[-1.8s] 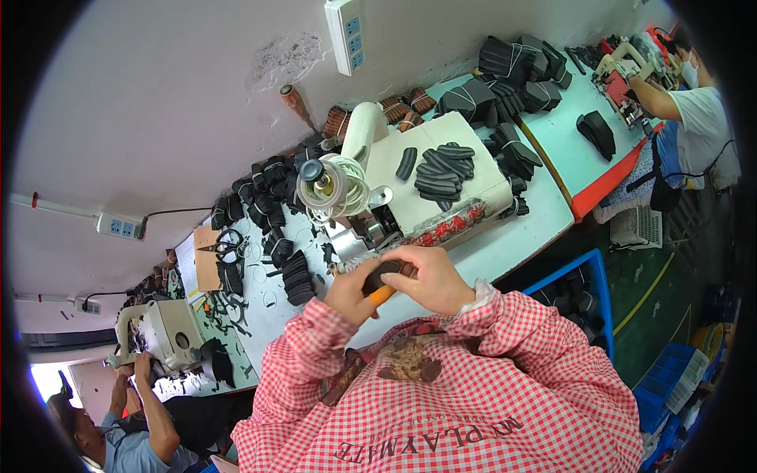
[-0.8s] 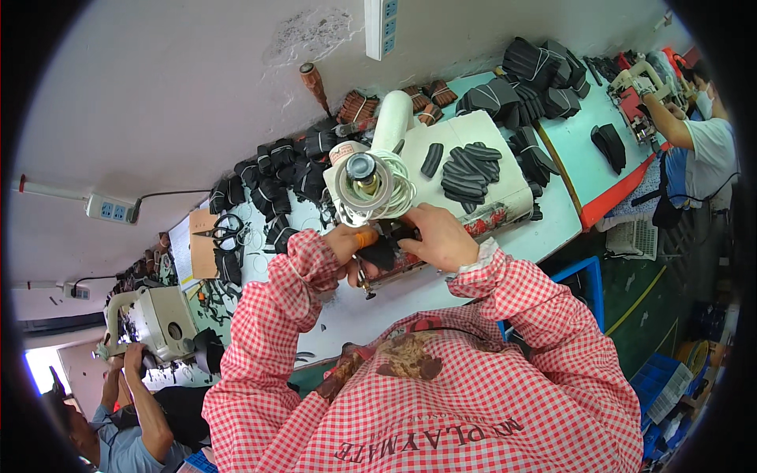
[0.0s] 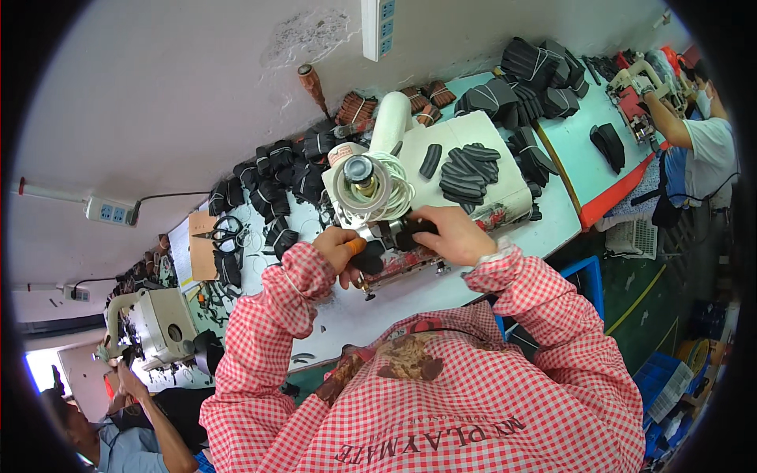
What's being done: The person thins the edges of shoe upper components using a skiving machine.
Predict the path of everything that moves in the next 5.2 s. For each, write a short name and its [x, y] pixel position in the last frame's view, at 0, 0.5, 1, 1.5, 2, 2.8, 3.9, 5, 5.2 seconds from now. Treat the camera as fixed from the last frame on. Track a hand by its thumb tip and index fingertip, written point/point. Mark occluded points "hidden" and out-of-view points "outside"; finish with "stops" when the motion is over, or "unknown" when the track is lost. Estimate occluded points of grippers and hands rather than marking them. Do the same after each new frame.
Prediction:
stack of black curved shoe pieces: [371, 257] [370, 254] [388, 250] [408, 236] [428, 234] [409, 262] [407, 272] [399, 278] [386, 271]
left hand: [365, 242]/[370, 251] [359, 240]/[364, 249] [361, 236]/[369, 245] [360, 242]/[370, 249] [382, 268]/[380, 270] [393, 277]/[391, 260] [407, 294]/[390, 262] [378, 269]/[402, 264] [368, 260]/[387, 260]
right hand: [416, 237]/[413, 221] [422, 246]/[417, 231] [419, 242]/[414, 227] [418, 238]/[414, 223] [421, 243]/[417, 227] [409, 275]/[406, 265] [403, 287]/[403, 271] [414, 265]/[413, 260] [404, 260]/[407, 264]

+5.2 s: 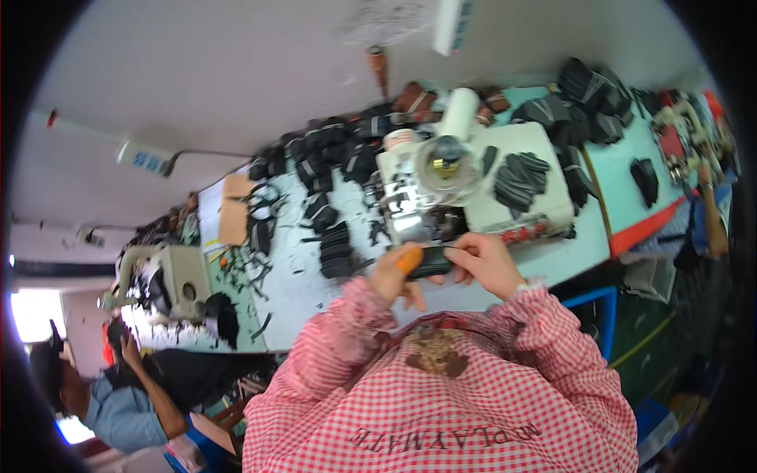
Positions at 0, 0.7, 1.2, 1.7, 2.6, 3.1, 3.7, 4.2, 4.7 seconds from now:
stack of black curved shoe pieces: [429, 261] [433, 239] [438, 240] [436, 240] [445, 238] [439, 234] [454, 232] [512, 184] [512, 189]
left hand: [416, 246]/[431, 251] [409, 223]/[421, 234] [409, 224]/[418, 234] [406, 231]/[414, 238] [419, 228]/[425, 236] [405, 228]/[411, 235] [400, 226]/[408, 228] [368, 227]/[377, 229] [332, 262]/[328, 257]
right hand: [449, 254]/[450, 258] [460, 237]/[456, 227] [460, 239]/[457, 226] [470, 243]/[471, 232] [462, 240]/[464, 225] [457, 242]/[458, 228] [466, 242]/[469, 230] [501, 207]/[507, 181] [507, 202]/[532, 164]

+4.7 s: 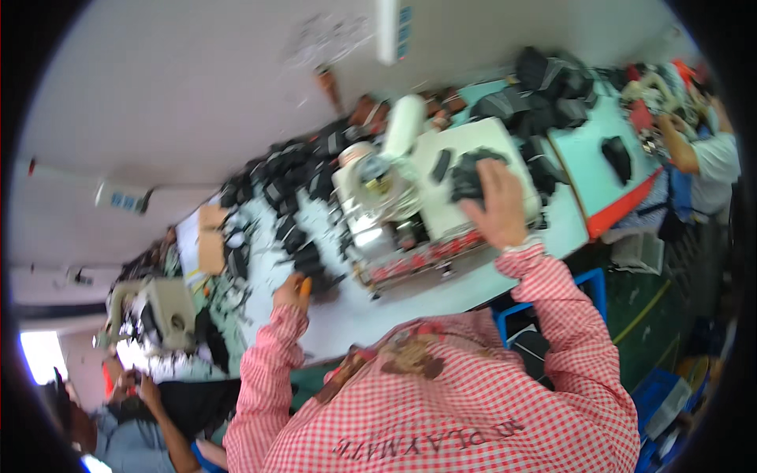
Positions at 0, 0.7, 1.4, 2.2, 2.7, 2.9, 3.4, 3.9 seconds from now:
stack of black curved shoe pieces: [466, 189] [457, 201] [468, 201] stops
stack of black curved shoe pieces: [317, 284] [315, 283] [388, 277] [411, 271] [417, 272] [416, 274] [417, 280] [459, 215]
left hand: [305, 282]/[302, 277] [313, 297]/[302, 278] [376, 297]/[367, 287] [411, 289]/[405, 282] [417, 286]/[411, 285] [415, 286]/[410, 286] [416, 292]/[409, 290] [441, 256]/[443, 243]
right hand: [467, 201]/[487, 159] [468, 221]/[472, 198] [406, 295]/[400, 272] [428, 294]/[424, 281] [430, 295]/[433, 283] [431, 297]/[431, 291] [433, 296]/[432, 291] [468, 226]/[468, 210]

